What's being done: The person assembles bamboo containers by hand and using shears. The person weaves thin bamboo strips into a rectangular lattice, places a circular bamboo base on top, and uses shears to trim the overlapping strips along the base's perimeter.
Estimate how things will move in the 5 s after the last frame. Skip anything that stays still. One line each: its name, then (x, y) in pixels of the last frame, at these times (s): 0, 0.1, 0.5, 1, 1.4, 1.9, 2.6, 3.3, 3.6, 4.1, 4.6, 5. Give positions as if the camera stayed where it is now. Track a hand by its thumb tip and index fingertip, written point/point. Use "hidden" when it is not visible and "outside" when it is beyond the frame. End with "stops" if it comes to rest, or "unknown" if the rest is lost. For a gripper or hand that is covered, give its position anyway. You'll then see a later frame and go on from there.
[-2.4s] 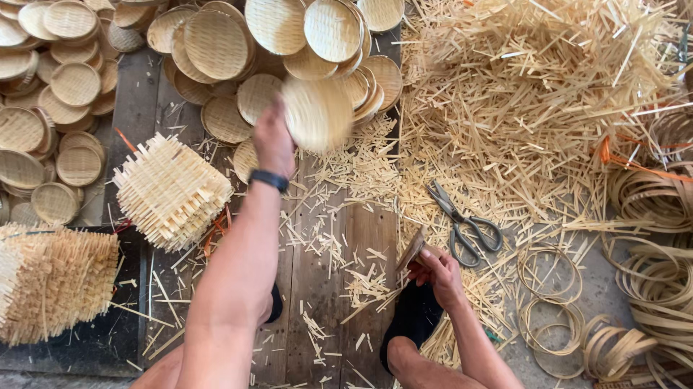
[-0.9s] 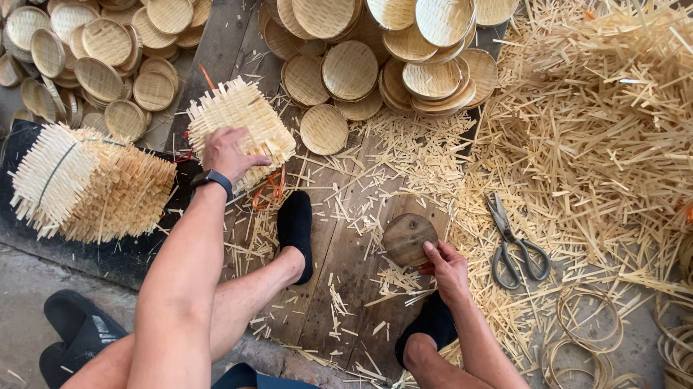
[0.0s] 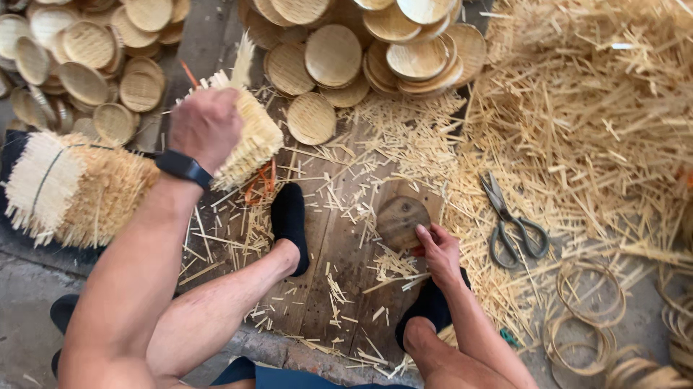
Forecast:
woven bamboo lattice mat: (241, 65) (315, 86) (420, 216) (411, 218) (417, 217) (408, 225) stops
thin bamboo ring: (591, 292) (591, 292) (591, 292) (591, 292) (591, 292) (606, 290) (473, 300) (421, 232) (412, 239) (404, 236) (409, 233) (409, 225)
left hand: (228, 103)/(236, 96) (297, 136)/(305, 127) (396, 256)/(399, 248) (381, 219)/(375, 209) (379, 218)/(374, 207) (374, 197)/(355, 180) (458, 227)/(470, 227) (385, 179)/(410, 202) (392, 192)/(397, 205) (393, 192)/(383, 207) (392, 192)/(385, 211) (387, 215)/(384, 208)
right hand: (420, 229)/(417, 228) (427, 224)/(427, 223) (428, 232)/(428, 226) (425, 228)/(434, 222) (434, 230)/(446, 224) (571, 283)/(573, 285) (469, 259)/(477, 246) (451, 197)/(442, 198) (456, 202)/(446, 220) (444, 197)/(445, 229) (447, 203)/(445, 227) (435, 224)/(443, 218)

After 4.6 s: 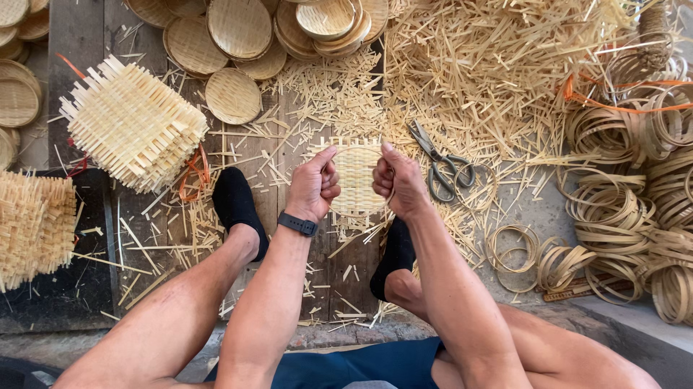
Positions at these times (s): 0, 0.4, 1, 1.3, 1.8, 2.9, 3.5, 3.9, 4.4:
round wooden mold with block handle: hidden hidden hidden hidden hidden hidden hidden (365, 168) (357, 188)
woven bamboo lattice mat: (355, 180) (355, 180) (355, 180) (355, 180) (355, 180) (353, 173) (352, 176) (367, 162) (372, 181)
thin bamboo ring: (356, 182) (351, 180) (348, 185) (349, 187) (348, 189) (349, 182) (349, 184) (360, 163) (361, 186)
left hand: (330, 147)/(327, 167) (326, 176)/(321, 170) (322, 183)/(317, 176) (325, 184)/(320, 179) (324, 180)/(319, 177) (356, 151)/(352, 157) (350, 159)/(347, 159) (355, 178)/(356, 173) (366, 203)/(352, 175)
right hand: (385, 145)/(387, 169) (374, 174)/(379, 167) (374, 179)/(375, 174) (374, 178)/(375, 175) (373, 182)/(376, 177) (357, 199)/(352, 211) (376, 168)/(380, 176) (494, 174)/(512, 169) (481, 198)/(497, 192)

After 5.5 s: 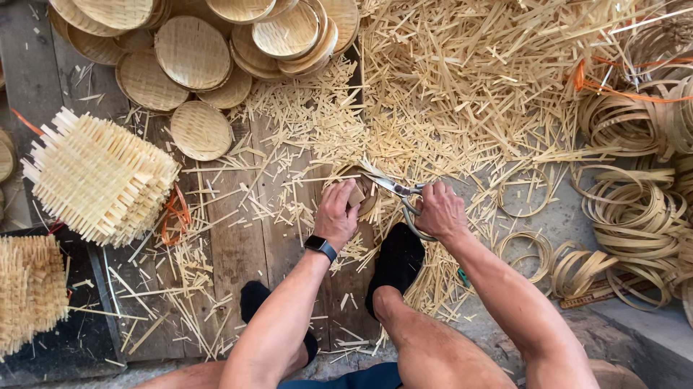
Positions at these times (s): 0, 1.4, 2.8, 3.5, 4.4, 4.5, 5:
metal shears: (403, 193) (413, 179) (401, 184) (403, 182) (400, 190) (397, 190) (430, 161)
left hand: (356, 206)/(352, 180) (351, 206)/(350, 181) (358, 202)/(351, 175) (349, 203)/(364, 186) (360, 206)/(361, 188) (360, 206)/(361, 187) (336, 176)/(325, 165)
right hand: (418, 202)/(430, 194) (429, 186)/(445, 186) (408, 195)/(429, 177) (420, 185)/(432, 185) (407, 203)/(429, 187) (404, 206)/(426, 190) (415, 190)/(429, 170)

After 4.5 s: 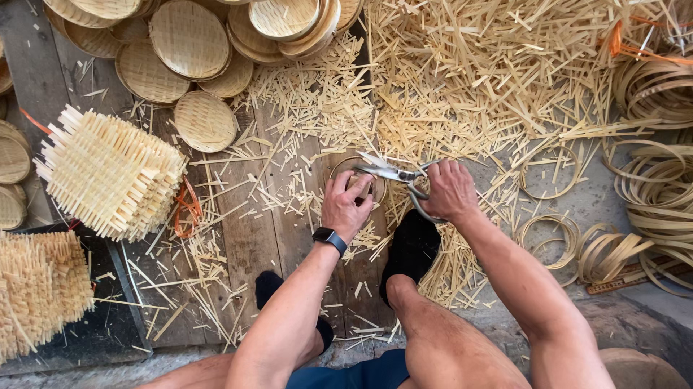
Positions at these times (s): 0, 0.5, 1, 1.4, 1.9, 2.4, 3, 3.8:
round wooden mold with block handle: (356, 185) (356, 184) (364, 192) (362, 191) (376, 197) (391, 194) (349, 194) (337, 190)
woven bamboo lattice mat: (356, 182) (356, 182) (363, 195) (361, 191) (368, 177) (292, 148) (279, 2) (279, 2)
thin bamboo ring: (356, 183) (356, 182) (363, 195) (361, 191) (368, 177) (292, 148) (279, 2) (279, 2)
metal shears: (409, 177) (445, 146) (439, 148) stops
woven bamboo lattice mat: (107, 170) (107, 170) (107, 170) (107, 170) (107, 170) (107, 170) (107, 170) (87, 173)
left hand: (369, 197)/(370, 178) (344, 166)/(333, 155) (348, 173)/(345, 171) (344, 196)/(349, 199) (362, 187)/(362, 175) (260, 108)/(268, 114) (335, 184)/(342, 191) (52, 176)/(58, 181)
right hand: (416, 194)/(440, 177) (427, 178)/(442, 156) (386, 179)/(385, 182) (383, 196)/(385, 201) (364, 203)/(379, 195) (408, 191)/(391, 202) (377, 184)/(355, 185) (354, 195)/(353, 200)

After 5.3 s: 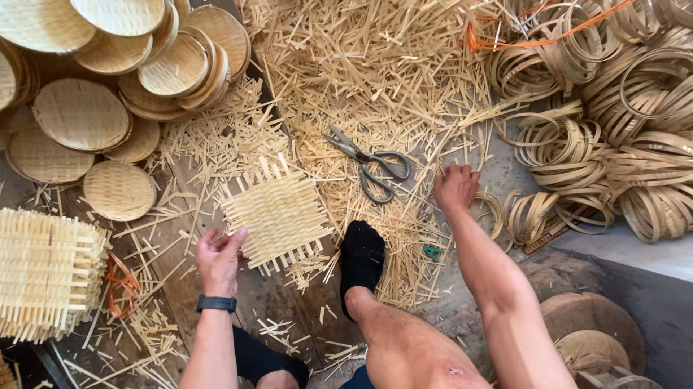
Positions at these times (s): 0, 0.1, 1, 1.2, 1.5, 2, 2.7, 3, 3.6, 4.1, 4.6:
thin bamboo ring: (457, 173) (460, 177) (311, 283) (310, 285) (293, 263) (290, 278) (265, 240) (276, 227) (280, 226) (279, 228) (281, 233)
left hand: (243, 233)/(218, 227) (229, 231)/(197, 228) (260, 204)/(293, 242) (250, 210)/(286, 251) (231, 218)/(264, 232) (254, 231)/(247, 253) (232, 233)/(231, 232) (253, 233)/(245, 224) (258, 229)/(247, 225) (258, 230)/(248, 225) (258, 235)/(251, 232)
right hand: (439, 179)/(447, 173) (442, 178)/(443, 176) (298, 248)/(280, 238) (300, 246)/(284, 243) (295, 236)/(295, 210) (296, 224)/(327, 254) (293, 217)/(297, 212) (304, 210)/(306, 206) (305, 211)/(308, 204) (302, 212)/(306, 204) (307, 216)/(310, 209)

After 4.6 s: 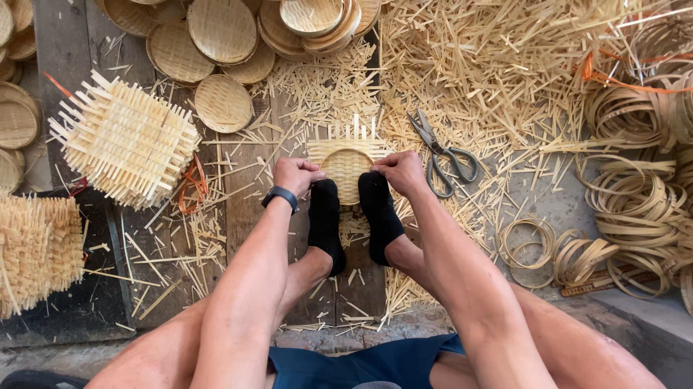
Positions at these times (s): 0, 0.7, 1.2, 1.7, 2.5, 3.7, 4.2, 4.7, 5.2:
metal shears: (440, 152) (440, 152) (440, 152) (440, 152) (437, 190) (409, 169) stops
thin bamboo ring: (346, 176) (346, 170) (347, 175) (353, 154) (353, 164) (363, 168) (364, 168) (357, 164) (352, 167)
woven bamboo lattice mat: (346, 168) (349, 166) (348, 173) (352, 152) (352, 164) (362, 166) (363, 167) (356, 163) (352, 165)
left hand: (322, 174)/(315, 169) (349, 137)/(346, 142) (348, 141)/(343, 148) (349, 177)/(354, 171) (361, 166)/(358, 147) (352, 181)/(371, 157) (368, 178)/(362, 156) (358, 181)/(365, 156) (352, 176)/(360, 153)
right hand: (374, 169)/(377, 164) (342, 195)/(343, 213) (366, 152)/(370, 158) (483, 153)/(497, 153) (431, 204)/(445, 203) (420, 179)/(437, 168) (420, 173)/(433, 164) (427, 169)/(437, 164) (429, 171)/(439, 162)

